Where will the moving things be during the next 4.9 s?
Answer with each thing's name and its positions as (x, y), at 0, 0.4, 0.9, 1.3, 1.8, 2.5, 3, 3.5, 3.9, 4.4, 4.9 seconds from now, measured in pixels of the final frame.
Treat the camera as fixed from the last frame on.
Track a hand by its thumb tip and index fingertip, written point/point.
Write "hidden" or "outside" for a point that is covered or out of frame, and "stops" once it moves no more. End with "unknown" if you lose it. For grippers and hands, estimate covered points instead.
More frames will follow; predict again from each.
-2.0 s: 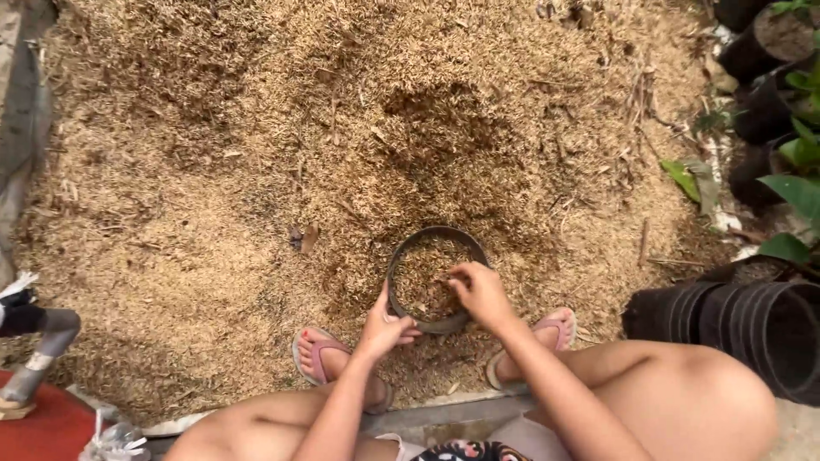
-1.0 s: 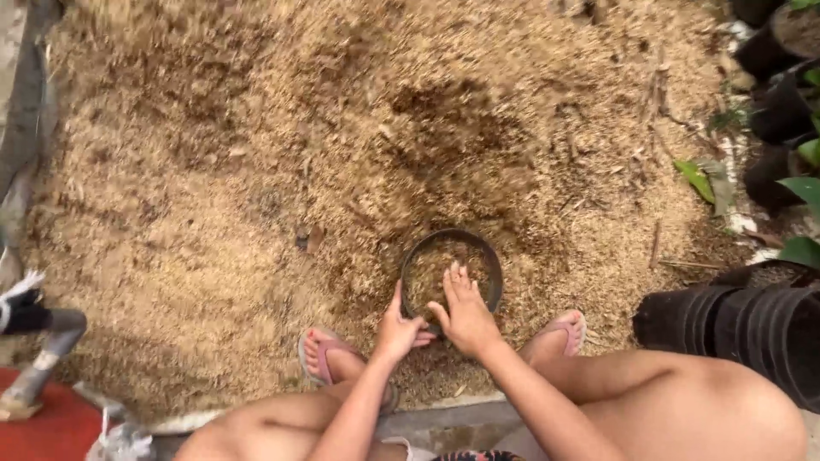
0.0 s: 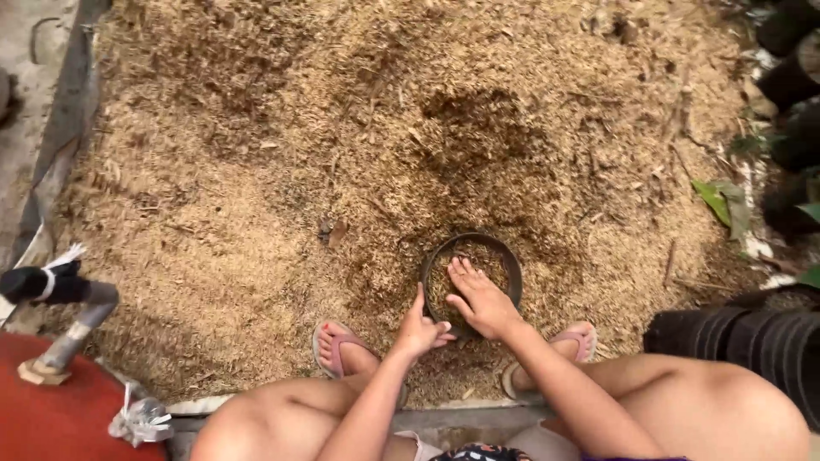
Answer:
black plastic plant pot: (471, 284) (479, 290) (524, 264) (509, 262) (565, 255) outside outside outside outside outside outside
left hand: (444, 324)/(417, 281) (446, 313)/(421, 278) (451, 278)/(436, 255) (437, 292)/(431, 279) (467, 243)/(460, 242) outside outside outside outside outside outside
right hand: (446, 297)/(449, 266) (464, 298)/(475, 278) (572, 246)/(560, 226) (546, 249)/(538, 223) (591, 241)/(569, 217) outside outside outside outside outside outside

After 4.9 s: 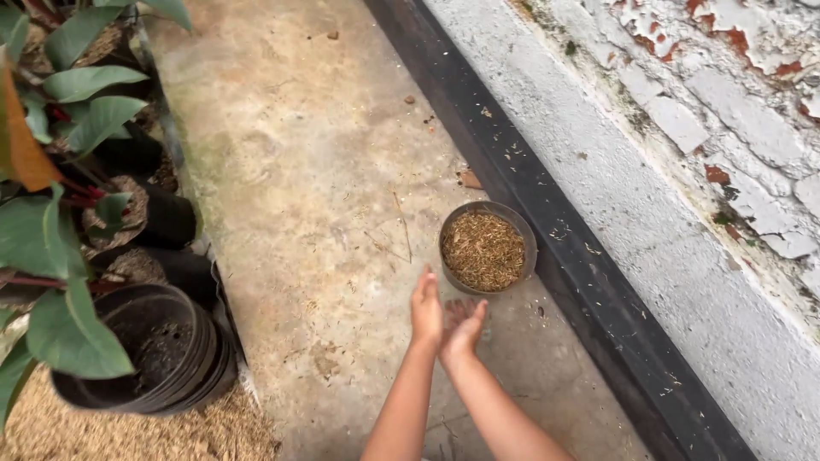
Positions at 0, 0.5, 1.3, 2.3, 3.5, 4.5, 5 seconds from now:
black plastic plant pot: (131, 348) (131, 348) (159, 430) outside hidden hidden outside
left hand: (430, 273)/(427, 264) (273, 336)/(281, 320) outside/(131, 451) outside unknown
right hand: (489, 299)/(471, 298) (343, 310)/(342, 308) (248, 353)/(250, 334) (52, 398)/(56, 392) outside outside outside

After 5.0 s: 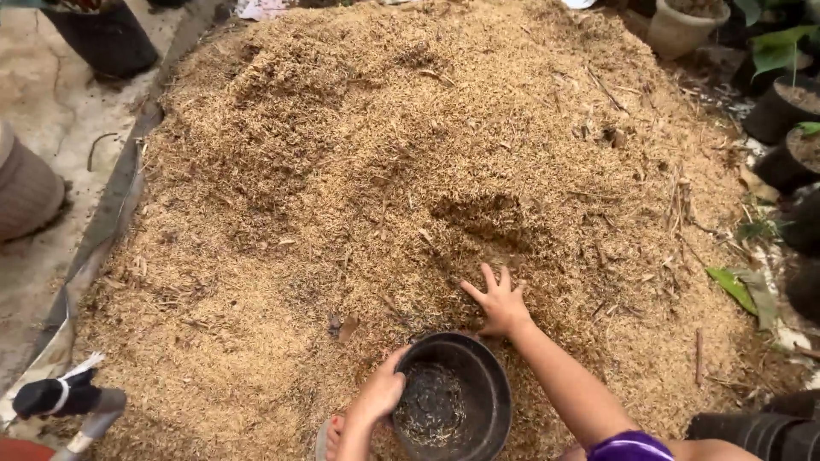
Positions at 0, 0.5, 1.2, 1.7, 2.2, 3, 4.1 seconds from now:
black plastic plant pot: (448, 398) (461, 386) (458, 391) (456, 380) stops
right hand: (475, 336)/(460, 280) (507, 314)/(502, 287) (453, 410)/(429, 359) (489, 289)/(487, 262) (473, 335)/(474, 282) (481, 359)/(455, 307) (442, 405)/(430, 375)

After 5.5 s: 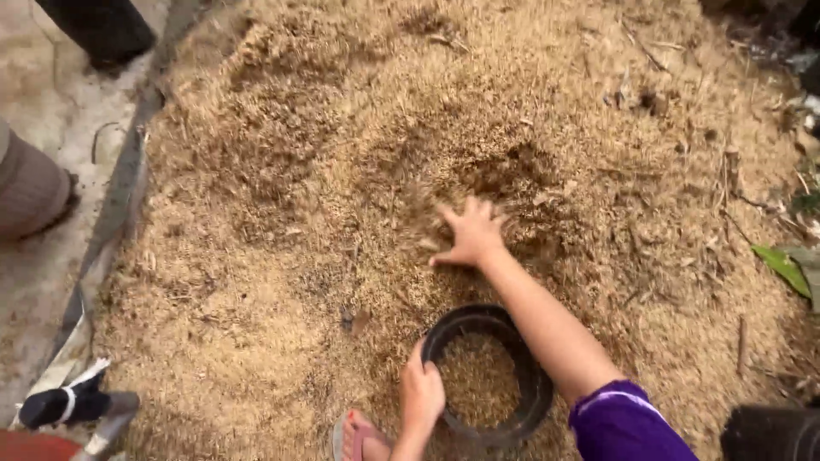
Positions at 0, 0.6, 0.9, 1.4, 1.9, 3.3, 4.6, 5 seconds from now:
left hand: (430, 366)/(430, 333) (424, 364)/(423, 332) (424, 364)/(427, 333) (422, 369)/(427, 338) (435, 371)/(436, 339) (442, 378)/(436, 338) (433, 380)/(432, 346) (435, 393)/(421, 363)
right hand: (426, 261)/(432, 201) (455, 271)/(448, 227) (479, 353)/(452, 310) (467, 385)/(463, 350) (478, 368)/(470, 354) (492, 335)/(491, 343) (466, 404)/(448, 383) (482, 380)/(463, 358)

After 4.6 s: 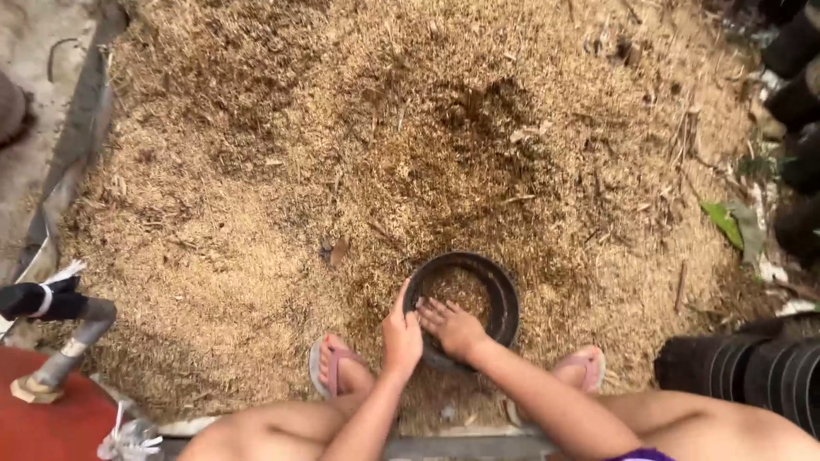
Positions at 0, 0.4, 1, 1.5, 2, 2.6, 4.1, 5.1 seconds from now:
black plastic plant pot: (460, 310) (459, 300) (482, 316) (485, 305) (490, 317) (480, 321) (489, 305) (497, 301)
left hand: (409, 310)/(409, 280) (411, 320)/(398, 294) (433, 316)/(431, 282) (449, 345)/(428, 304) (449, 304)/(444, 276) (429, 321)/(425, 303) (459, 344)/(433, 296) (452, 301)/(439, 277)
right hand: (437, 336)/(420, 319) (456, 309)/(438, 290) (462, 316)/(460, 298) (449, 297)/(462, 277) (470, 295)/(463, 284) (458, 318)/(449, 293) (469, 291)/(471, 269) (471, 293)/(484, 272)

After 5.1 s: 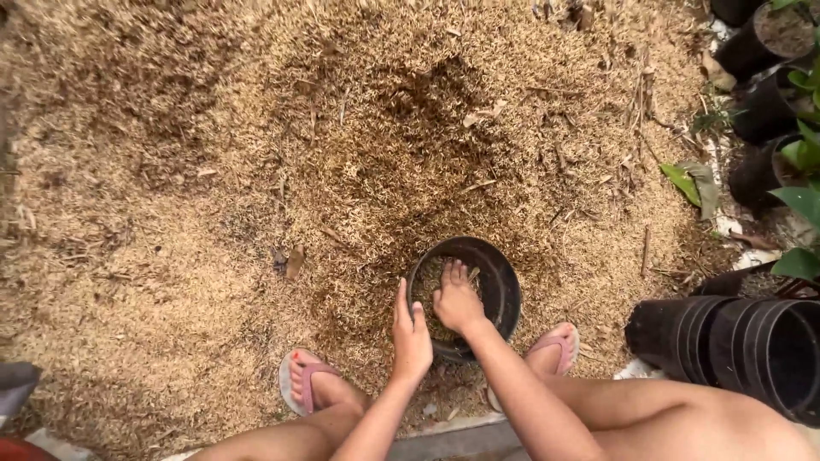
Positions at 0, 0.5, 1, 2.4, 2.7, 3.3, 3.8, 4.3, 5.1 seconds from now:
black plastic plant pot: (464, 297) (455, 306) (454, 292) (447, 313) (451, 315) (446, 318) (434, 306) (458, 313) (457, 310)
left hand: (417, 303)/(401, 277) (404, 301)/(369, 287) (407, 291)/(403, 259) (416, 357)/(398, 344) (414, 304)/(394, 269) (400, 329)/(382, 300) (399, 338)/(393, 335) (410, 293)/(414, 266) (407, 312)/(397, 285)
right hand: (438, 287)/(450, 263) (427, 296)/(428, 272) (414, 285)/(423, 264) (423, 327)/(432, 294) (416, 324)/(427, 299) (419, 309)/(426, 282) (437, 301)/(429, 283) (427, 314)/(432, 288) (410, 307)/(425, 278)

